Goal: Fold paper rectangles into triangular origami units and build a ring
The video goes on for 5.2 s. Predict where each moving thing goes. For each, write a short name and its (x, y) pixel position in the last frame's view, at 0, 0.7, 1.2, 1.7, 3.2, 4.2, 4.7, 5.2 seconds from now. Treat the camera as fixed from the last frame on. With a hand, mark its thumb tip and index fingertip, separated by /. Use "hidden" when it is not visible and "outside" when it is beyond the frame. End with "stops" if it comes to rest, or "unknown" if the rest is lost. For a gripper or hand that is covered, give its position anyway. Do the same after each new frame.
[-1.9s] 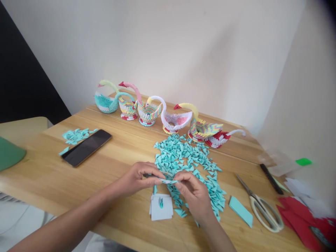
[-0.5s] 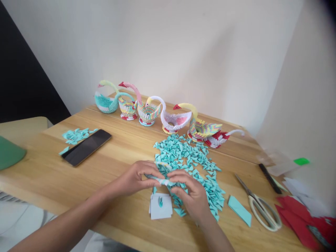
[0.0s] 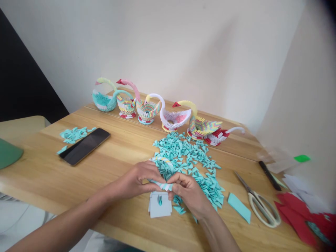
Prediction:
teal and white origami ring: (163, 176) (160, 163) (165, 169) (167, 168) (157, 226) outside outside outside
left hand: (163, 191)/(169, 188) (165, 185)/(169, 174) (149, 162)/(156, 164) (150, 167)/(155, 165) (146, 197)/(152, 207) (137, 224)/(135, 237) (129, 246)/outside outside
right hand: (171, 184)/(167, 185) (169, 178)/(167, 180) (182, 172)/(176, 174) (186, 169)/(180, 169) (177, 206)/(175, 198) (156, 237)/(147, 243) outside outside

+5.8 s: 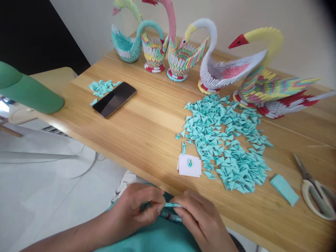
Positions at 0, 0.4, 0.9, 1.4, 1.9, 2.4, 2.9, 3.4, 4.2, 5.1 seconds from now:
teal and white origami ring: (171, 210) (171, 211) (172, 210) (176, 207) (179, 213) (178, 215) (199, 192) (201, 188) (201, 138) (179, 141)
short red-tipped origami arc: hidden hidden hidden hidden hidden hidden hidden hidden (218, 193) (200, 200)
left hand: (159, 202)/(163, 214) (165, 208)/(164, 220) (166, 205)/(166, 209) (170, 197)/(172, 194) (174, 203)/(181, 200) (176, 202)/(179, 202) (190, 178)/(195, 176) (200, 174)/(200, 166) (199, 134)/(197, 133) (175, 142)/(179, 129)
right hand: (177, 208)/(170, 208) (176, 210)/(168, 208) (178, 211)/(170, 206) (182, 206)/(173, 204) (187, 209)/(181, 220) (185, 207)/(180, 223) (217, 189)/(200, 185) (214, 175)/(200, 178) (220, 166)/(208, 152) (207, 203)/(206, 201)

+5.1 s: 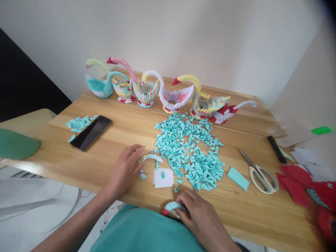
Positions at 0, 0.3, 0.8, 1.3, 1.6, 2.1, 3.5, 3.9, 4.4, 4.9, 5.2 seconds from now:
teal and white origami ring: (149, 158) (157, 158) (157, 189) (172, 192) (174, 191) (185, 185) (185, 191) (183, 190) (182, 193) (173, 169) (177, 163)
short red-tipped origami arc: (174, 206) (199, 194) (205, 173) (210, 171) (212, 172) hidden hidden hidden hidden hidden hidden
left hand: (145, 160)/(148, 148) (156, 160)/(159, 157) (167, 176)/(172, 171) (181, 178)/(184, 176) (182, 177)/(185, 175) (181, 171)/(183, 167) (176, 190)/(183, 190) (180, 192)/(184, 192) (184, 191)/(185, 194) (173, 159)/(171, 160) (167, 172)/(168, 150)
right hand: (181, 208)/(179, 206) (194, 184)/(192, 179) (201, 172)/(204, 168) (208, 169)/(212, 166) (209, 169)/(212, 167) (202, 183)/(202, 176) (197, 193)/(195, 192) (193, 194)/(192, 192) (193, 192)/(191, 191) (191, 177)/(183, 168) (193, 174)/(187, 167)

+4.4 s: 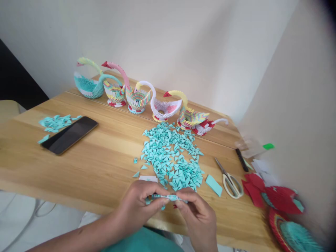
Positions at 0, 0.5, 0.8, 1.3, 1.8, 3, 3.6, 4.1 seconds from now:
teal and white origami ring: (167, 198) (159, 175) (164, 169) (161, 171) (161, 168) (161, 168) (161, 167) (163, 170)
left hand: (169, 197)/(170, 199) (160, 165)/(158, 166) (154, 178)/(157, 156) (153, 190)/(156, 185) (156, 188)/(157, 183) (157, 185)/(158, 181) stops
right hand: (177, 197)/(175, 196) (176, 183)/(169, 174) (178, 180)/(172, 173) (173, 182)/(168, 176) (169, 177)/(166, 175) (167, 174)/(165, 173) stops

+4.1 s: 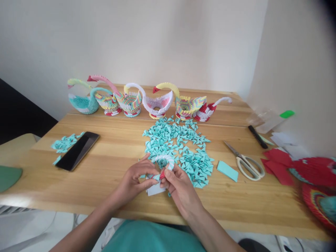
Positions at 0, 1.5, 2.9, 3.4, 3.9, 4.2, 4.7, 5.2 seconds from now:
teal and white origami ring: (162, 167) (162, 177) (166, 177) (149, 151) (141, 157) (141, 156) (144, 158) (144, 156)
left hand: (158, 182)/(161, 178) (156, 169)/(160, 174) (163, 169)/(167, 165) (144, 146)/(144, 144) (125, 156)/(135, 148) (129, 168)/(135, 162) (132, 169)/(139, 165) (133, 165)/(140, 159)
right hand: (165, 169)/(165, 173) (170, 173)/(166, 169) (174, 169)/(170, 165) (176, 150)/(169, 140) (154, 157)/(155, 148) (151, 159)/(156, 141) (145, 170)/(153, 135) (145, 170)/(151, 133)

